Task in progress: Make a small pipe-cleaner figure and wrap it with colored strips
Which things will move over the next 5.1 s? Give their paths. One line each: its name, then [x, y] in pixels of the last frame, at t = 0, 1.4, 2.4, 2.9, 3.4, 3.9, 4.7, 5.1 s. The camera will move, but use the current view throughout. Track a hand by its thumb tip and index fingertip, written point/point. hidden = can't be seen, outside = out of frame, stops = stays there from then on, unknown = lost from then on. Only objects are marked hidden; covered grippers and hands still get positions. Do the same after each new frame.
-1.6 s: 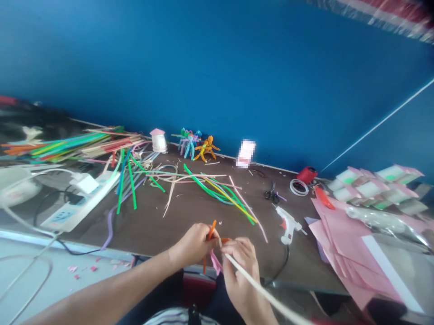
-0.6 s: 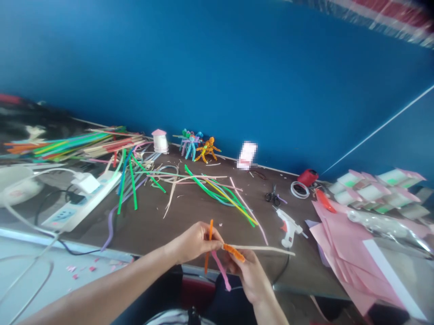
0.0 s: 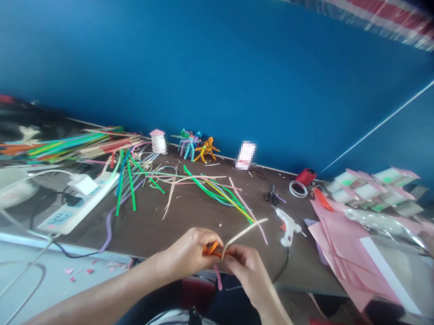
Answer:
pink and orange pipe-cleaner figure: [216, 255] [212, 251] [210, 246] [211, 246] [215, 234] [215, 231] [211, 225] [208, 232]
cream pipe cleaner: [243, 232] [223, 200] [217, 197] [191, 286] [192, 276] [160, 270] [183, 275] [181, 271]
left hand: [221, 259]/[223, 253] [220, 246]/[220, 247] [220, 241]/[215, 240] [219, 247]/[216, 235] [215, 227]/[219, 230] [221, 237]/[220, 241] [214, 241]/[215, 235] [217, 232]/[213, 234]
right hand: [222, 257]/[220, 264] [220, 244]/[222, 257] [217, 241]/[218, 251] [217, 239]/[216, 249] [227, 231]/[223, 237] [226, 234]/[222, 240] [223, 231]/[220, 241] [217, 238]/[217, 246]

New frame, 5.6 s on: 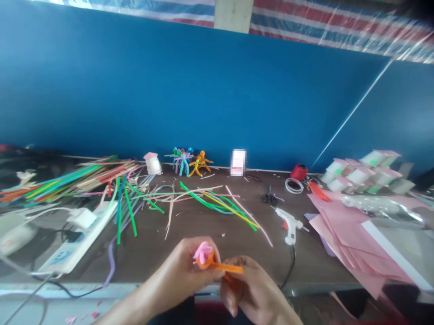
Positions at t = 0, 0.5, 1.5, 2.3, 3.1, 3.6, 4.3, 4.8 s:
pink and orange pipe-cleaner figure: [210, 262] [206, 263] [202, 253] [202, 256] [202, 258] [202, 256] [207, 238] [209, 237]
cream pipe cleaner: [203, 246] [218, 207] [213, 192] [217, 201] [213, 200] [208, 293] [216, 285] [212, 288]
left hand: [223, 270]/[216, 268] [221, 265]/[216, 265] [217, 250]/[213, 250] [216, 251]/[212, 256] [216, 249]/[210, 252] [214, 248]/[209, 253] [217, 234]/[210, 237] [221, 232]/[214, 237]
right hand: [226, 261]/[222, 280] [223, 258]/[219, 263] [219, 251]/[215, 250] [216, 254]/[215, 254] [219, 254]/[214, 252] [221, 254]/[211, 259] [220, 244]/[219, 238] [224, 238]/[224, 241]

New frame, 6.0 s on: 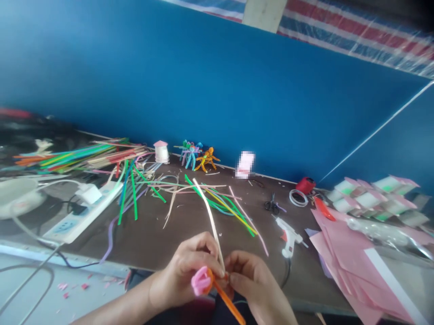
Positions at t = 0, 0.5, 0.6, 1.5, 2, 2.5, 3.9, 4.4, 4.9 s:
pink and orange pipe-cleaner figure: [209, 284] [208, 246] [207, 245] [211, 261] [210, 270] [209, 274] [213, 265] [211, 265] [213, 256]
cream pipe cleaner: [212, 221] [227, 201] [234, 205] [212, 213] [211, 214] [171, 303] [248, 244] [260, 241] [233, 296]
left hand: [223, 283]/[228, 282] [224, 246]/[212, 251] [224, 245]/[211, 249] [217, 257]/[219, 247] [213, 267]/[213, 271] [215, 261]/[213, 267] [219, 264]/[218, 263] [216, 264]/[209, 269] [213, 254]/[211, 267]
right hand: [226, 277]/[223, 278] [220, 252]/[220, 251] [221, 252]/[220, 251] [216, 260]/[219, 260] [219, 264]/[217, 261] [224, 262]/[216, 263] [226, 253]/[228, 256] [225, 256]/[222, 261] [223, 267]/[215, 263]

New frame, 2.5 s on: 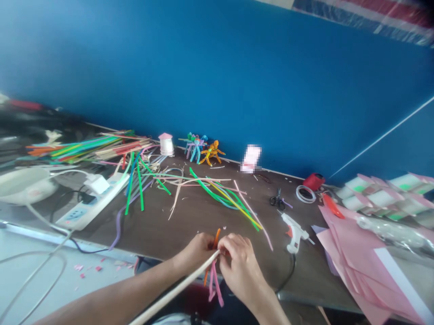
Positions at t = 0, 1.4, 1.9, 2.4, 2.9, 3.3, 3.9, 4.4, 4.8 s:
pink and orange pipe-cleaner figure: [213, 265] [217, 257] [215, 257] [217, 248] [218, 247] [217, 251] [221, 248] [218, 242] [220, 250]
cream pipe cleaner: [176, 291] [253, 239] [266, 236] [237, 288] [244, 289] [251, 288] [273, 278] [266, 262] [265, 269]
left hand: [219, 253]/[217, 259] [224, 256]/[222, 256] [220, 256]/[213, 261] [218, 246]/[215, 259] [224, 243]/[223, 250] [223, 246]/[222, 248] [224, 244]/[223, 245] [224, 234]/[219, 240] [226, 242]/[220, 247]
right hand: [228, 254]/[220, 255] [231, 247]/[232, 249] [230, 249]/[227, 254] [227, 259]/[219, 256] [230, 263]/[221, 261] [230, 263]/[223, 263] [231, 254]/[228, 254] [229, 245]/[227, 246] [235, 255]/[231, 257]

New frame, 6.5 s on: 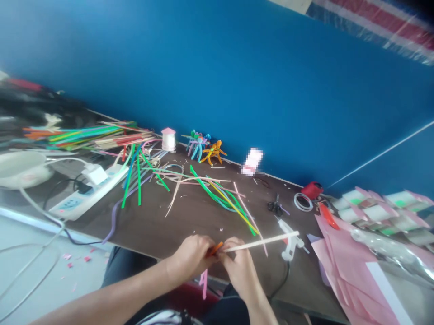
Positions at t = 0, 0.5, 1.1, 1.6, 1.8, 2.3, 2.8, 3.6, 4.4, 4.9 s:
pink and orange pipe-cleaner figure: [211, 255] [211, 255] [212, 242] [211, 242] [210, 250] [210, 255] [211, 252] [209, 248] [203, 238] [204, 232]
cream pipe cleaner: [260, 242] [251, 231] [231, 290] [245, 292] [255, 270] [238, 239] [237, 223] [235, 207] [212, 273] [178, 279]
left hand: [217, 258]/[211, 260] [214, 253]/[209, 262] [218, 240]/[215, 245] [219, 236]/[215, 240] [217, 238]/[211, 241] [214, 248]/[215, 251] [213, 252]/[213, 252] [214, 247]/[213, 244] [216, 239]/[211, 236] [213, 235]/[211, 227]
right hand: [220, 251]/[219, 256] [220, 248]/[216, 252] [219, 256]/[210, 249] [218, 254]/[212, 247] [221, 248]/[217, 248] [220, 247]/[217, 257] [218, 252]/[218, 252] [215, 245]/[217, 243] [217, 242]/[212, 245] [221, 238]/[213, 240]

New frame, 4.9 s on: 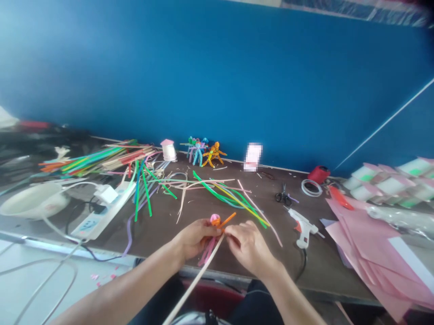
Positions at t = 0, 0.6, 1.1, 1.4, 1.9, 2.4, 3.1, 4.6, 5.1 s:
pink and orange pipe-cleaner figure: [214, 232] [216, 227] [220, 223] [223, 221] [226, 217] [224, 219] [224, 219] [226, 214] [230, 207]
cream pipe cleaner: [197, 279] [194, 274] [192, 268] [202, 267] [197, 261] [194, 255] [218, 265] [198, 254] [246, 209]
left hand: [224, 233]/[221, 226] [228, 233]/[225, 219] [227, 235]/[228, 223] [211, 223]/[224, 223] [211, 236]/[221, 216] unknown
right hand: [231, 235]/[224, 239] [230, 230]/[226, 231] [230, 224]/[230, 230] [232, 219]/[233, 224] [233, 217]/[232, 223] [232, 220]/[230, 226] [230, 223]/[228, 233] [231, 219]/[225, 219] [230, 216]/[226, 225]

